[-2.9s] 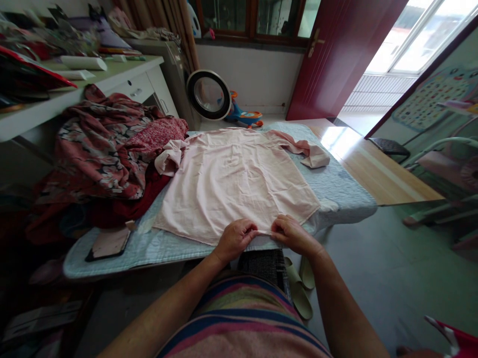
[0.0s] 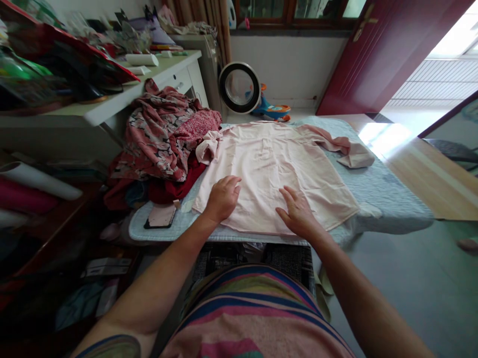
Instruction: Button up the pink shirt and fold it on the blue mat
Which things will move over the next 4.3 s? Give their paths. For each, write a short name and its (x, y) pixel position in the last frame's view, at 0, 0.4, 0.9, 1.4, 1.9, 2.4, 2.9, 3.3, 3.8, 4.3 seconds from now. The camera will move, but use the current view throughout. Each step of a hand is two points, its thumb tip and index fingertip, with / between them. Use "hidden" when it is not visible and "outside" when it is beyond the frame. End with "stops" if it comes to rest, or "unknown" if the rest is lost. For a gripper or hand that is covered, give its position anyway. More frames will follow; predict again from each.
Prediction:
left hand: (240, 189)/(243, 182) (254, 208)/(257, 198) (235, 215)/(232, 197) (250, 193)/(249, 181) (232, 180)/(227, 167) (213, 174)/(212, 168) (212, 161)/(213, 157) (211, 164)/(212, 166) (247, 170)/(247, 162) (244, 157)/(243, 150)
right hand: (278, 209)/(278, 190) (261, 211)/(262, 197) (288, 213)/(295, 197) (289, 198)/(295, 182) (297, 185)/(301, 174) (307, 168)/(307, 170) (323, 155)/(327, 157) (328, 155)/(327, 153) (280, 163)/(282, 155) (276, 154)/(279, 149)

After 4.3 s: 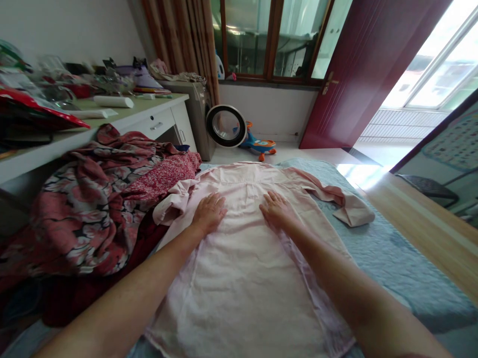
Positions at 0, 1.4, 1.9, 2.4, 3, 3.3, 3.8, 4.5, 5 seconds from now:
pink shirt: (245, 235) (255, 232) (255, 232) (253, 230) (250, 230) (250, 231) (247, 229) (257, 231) (252, 227)
left hand: (223, 211)/(223, 201) (235, 203)/(228, 192) (236, 207)/(234, 196) (251, 199)/(247, 193) (261, 211)/(257, 197) (261, 210)/(257, 196) unknown

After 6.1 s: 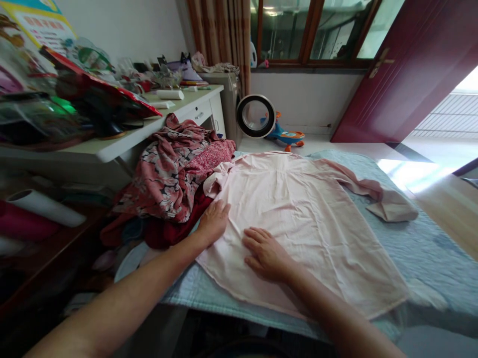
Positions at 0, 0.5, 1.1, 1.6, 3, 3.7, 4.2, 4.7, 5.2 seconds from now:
left hand: (225, 215)/(229, 206) (213, 220)/(215, 206) (220, 235)/(225, 233) (228, 245)/(224, 241) (272, 223)/(274, 211) (279, 236)/(279, 220) (314, 235)/(309, 218) stops
right hand: (246, 260)/(241, 241) (241, 260)/(239, 237) (231, 283)/(225, 257) (296, 244)/(294, 232) (291, 218)/(294, 205) (317, 241)/(322, 229) (353, 215)/(357, 218) (357, 226)/(364, 227) (359, 226)/(366, 230)

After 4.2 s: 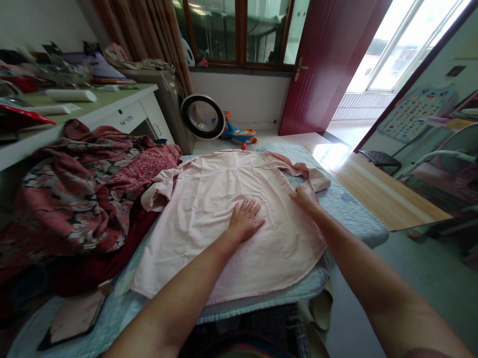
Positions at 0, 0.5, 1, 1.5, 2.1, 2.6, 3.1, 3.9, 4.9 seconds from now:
left hand: (264, 219)/(260, 205) (265, 222)/(261, 207) (264, 222)/(260, 207) (247, 217)/(245, 206) (200, 227)/(201, 216) (238, 213)/(235, 202) (238, 210)/(234, 204) (245, 200)/(241, 189) (244, 200)/(241, 189)
right hand: (291, 193)/(295, 195) (295, 201)/(300, 201) (296, 201)/(302, 202) (280, 206)/(280, 192) (255, 212)/(257, 202) (252, 195)/(257, 184) (250, 179)/(251, 181) (251, 170)/(253, 167) (271, 166)/(271, 164)

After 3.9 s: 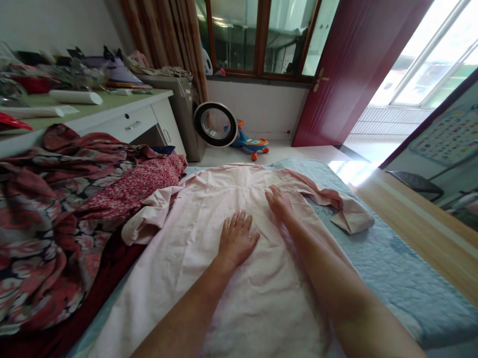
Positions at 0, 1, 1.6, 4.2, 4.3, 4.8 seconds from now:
pink shirt: (239, 244) (237, 248) (239, 254) (226, 273) (229, 270) (223, 262)
left hand: (257, 234)/(252, 217) (256, 234)/(252, 217) (264, 275)/(268, 257) (185, 213)/(179, 191) (217, 228)/(218, 211) (279, 232)/(272, 215)
right hand: (266, 193)/(267, 188) (291, 190)/(290, 186) (348, 211)/(352, 209) (295, 336)/(289, 335) (293, 347)/(284, 338) (310, 350)/(297, 340)

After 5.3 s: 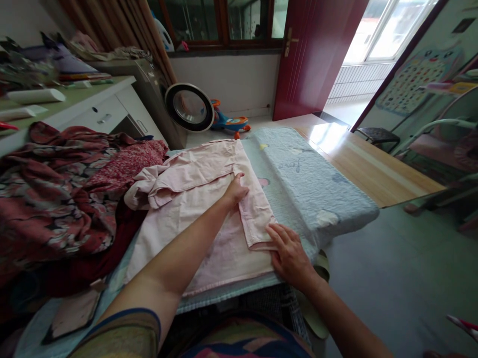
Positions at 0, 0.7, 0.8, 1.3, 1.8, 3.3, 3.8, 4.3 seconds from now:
right hand: (276, 252)/(264, 230) (289, 247)/(284, 248) (289, 251)/(283, 252) (288, 258)/(287, 246) (290, 257)/(290, 261) (286, 246)/(283, 241) (280, 239)/(275, 239) (275, 227)/(271, 226)

